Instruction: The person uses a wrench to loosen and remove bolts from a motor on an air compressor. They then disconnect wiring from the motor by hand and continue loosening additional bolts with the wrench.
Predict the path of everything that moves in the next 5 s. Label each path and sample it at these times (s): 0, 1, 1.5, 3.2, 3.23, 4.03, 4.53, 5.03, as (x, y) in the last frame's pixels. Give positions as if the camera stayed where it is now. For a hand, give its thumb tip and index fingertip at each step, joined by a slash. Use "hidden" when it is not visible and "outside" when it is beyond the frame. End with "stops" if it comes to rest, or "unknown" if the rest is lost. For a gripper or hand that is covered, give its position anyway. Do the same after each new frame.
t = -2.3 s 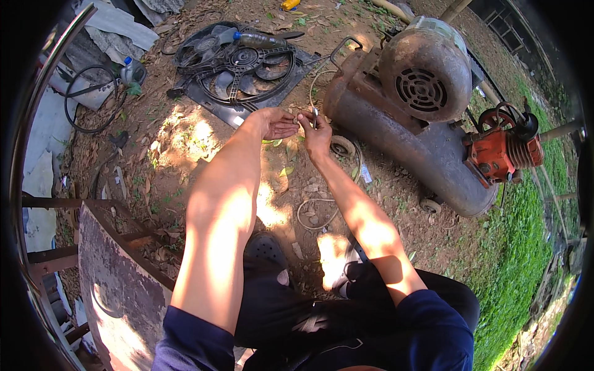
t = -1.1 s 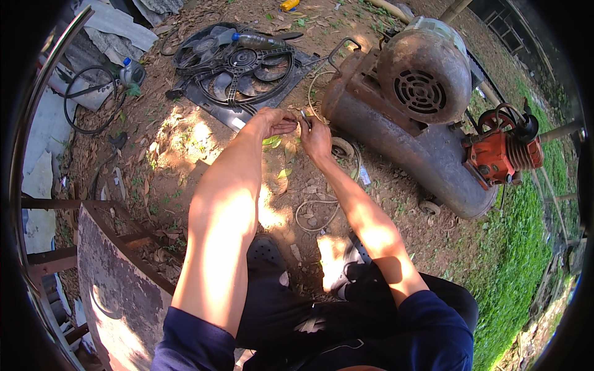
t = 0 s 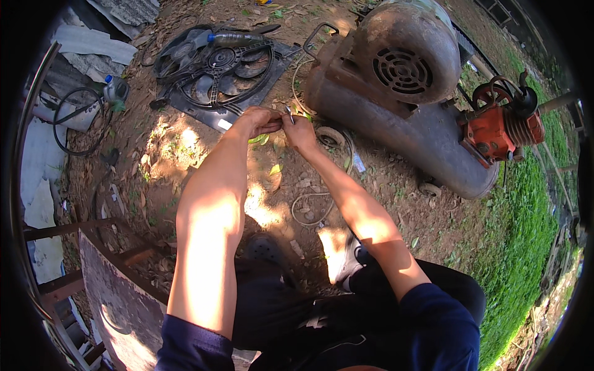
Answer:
silver combination wrench: (291, 116) (283, 130) (300, 139) (424, 103) (423, 103) (413, 98) stops
left hand: (279, 113)/(282, 114) (237, 124)/(235, 126) (225, 114)/(224, 119) outside (420, 3)/outside (431, 24)/(418, 9) (450, 67)/(443, 31) (447, 65)/(448, 41)
right hand: (281, 116)/(288, 124) (274, 130)/(281, 134) (295, 143)/(301, 142) (429, 112)/(422, 100) (429, 111)/(423, 99) (420, 99)/(418, 98) (421, 101)/(420, 113) (419, 98)/(423, 114)

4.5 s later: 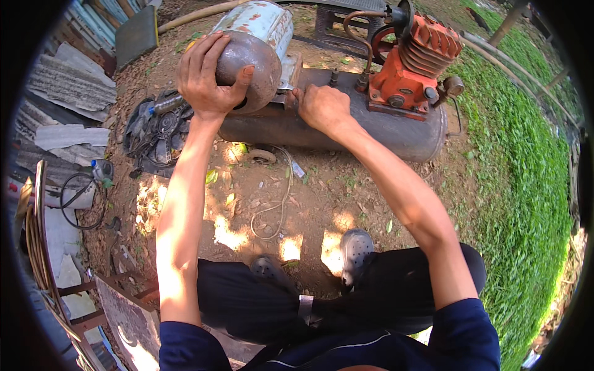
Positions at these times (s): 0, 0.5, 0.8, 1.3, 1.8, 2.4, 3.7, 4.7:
silver combination wrench: (293, 94) (295, 93) (292, 94) (289, 93) (308, 80) (295, 75) stops
left hand: (253, 62)/(230, 39) (255, 61)/(241, 41) (257, 61)/(240, 43) (255, 61)/(241, 42) (248, 61)/(234, 41) stops
right hand: (296, 94)/(311, 104) (294, 93)/(313, 103) (292, 94)/(311, 106) (291, 97)/(307, 110) (303, 83)/(326, 82) (294, 80)/(312, 74) (301, 87)/(298, 80) (294, 85)/(300, 79)

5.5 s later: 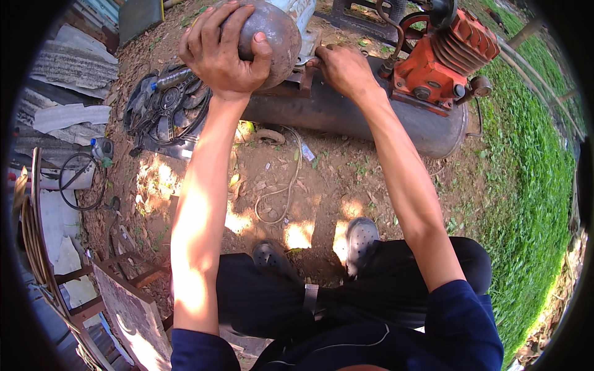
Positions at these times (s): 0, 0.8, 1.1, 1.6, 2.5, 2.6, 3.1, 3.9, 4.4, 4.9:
silver combination wrench: (316, 58) (316, 59) (314, 54) (321, 45) (310, 80) (303, 80) (316, 88) (311, 98) (317, 103) (312, 97)
left hand: (268, 29)/(262, 7) (263, 29)/(253, 8) (263, 30)/(252, 7) (262, 33)/(250, 8) (270, 31)/(257, 5) (269, 32)/(257, 6) (270, 32)/(254, 7) (282, 37)/(220, 24) (283, 32)/(249, 15) (289, 41)/(228, 34)
right hand: (313, 60)/(324, 57) (314, 61)/(326, 57) (310, 56)/(322, 48) (318, 49)/(329, 42) (310, 86)/(312, 77) (303, 84)/(306, 77) (311, 73)/(302, 83) (304, 86)/(312, 106) (305, 84)/(308, 93) (300, 79)/(308, 94)

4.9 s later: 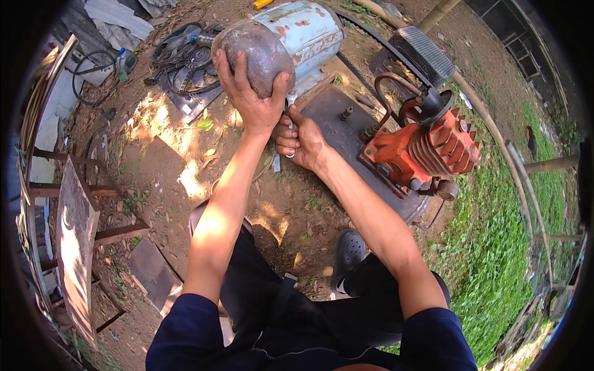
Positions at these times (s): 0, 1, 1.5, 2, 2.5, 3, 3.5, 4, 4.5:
silver combination wrench: (291, 125) (295, 115) (282, 121) (272, 115) (267, 112) (264, 111) (291, 117) (289, 119) (297, 109)
left hand: (288, 76)/(240, 52) (283, 77)/(217, 59) (281, 84)/(223, 51) (264, 97)/(220, 65) (263, 102)/(221, 70) (272, 98)/(212, 61) (281, 92)/(214, 52) stops
right hand: (291, 107)/(288, 122) (292, 108)/(298, 124) (283, 111)/(280, 127) (277, 110)/(262, 124) (276, 103)/(260, 112) (276, 103)/(259, 112) (293, 110)/(291, 125) (291, 106)/(287, 120) (293, 118)/(302, 108)

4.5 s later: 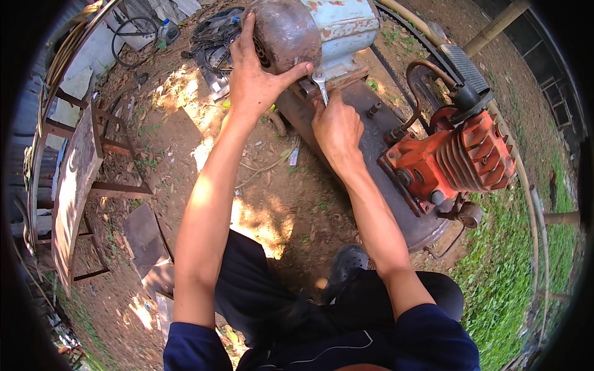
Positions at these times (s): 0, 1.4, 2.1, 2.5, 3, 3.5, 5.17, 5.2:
silver combination wrench: (325, 96) (295, 90) (304, 106) (311, 102) (313, 98) (331, 96) (305, 103) (307, 105)
left hand: (309, 70)/(248, 16) (282, 76)/(252, 53) (281, 70)/(254, 54) (303, 74)/(244, 39) (312, 64)/(239, 33) (305, 69)/(240, 34) (309, 70)/(249, 17) (310, 70)/(249, 17)
right hand: (319, 104)/(331, 97) (297, 82)/(290, 81) (312, 86)/(299, 90) (319, 87)/(308, 97) (321, 93)/(318, 107) (336, 97)/(326, 107) (310, 90)/(301, 89) (312, 91)/(303, 91)

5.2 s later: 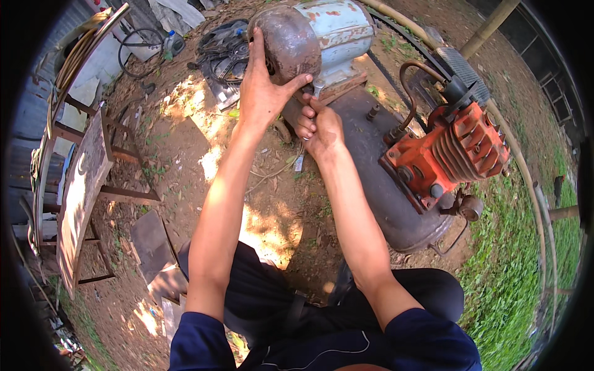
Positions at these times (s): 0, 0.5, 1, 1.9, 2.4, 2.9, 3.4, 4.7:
silver combination wrench: (309, 111) (333, 104) (342, 94) (346, 86) (328, 97) (304, 111) (291, 109) (307, 114)
left hand: (310, 77)/(253, 29) (311, 78)/(253, 32) (303, 77)/(257, 31) (284, 85)/(249, 47) (284, 88)/(259, 57) (290, 79)/(267, 60) (290, 75)/(265, 61) (294, 75)/(269, 59)
right hand: (314, 98)/(305, 98) (333, 101)/(328, 111) (336, 94)/(347, 98) (350, 93)/(349, 86) (326, 96)/(332, 103) (306, 97)/(304, 98) (300, 94)/(297, 94) (307, 97)/(304, 100)

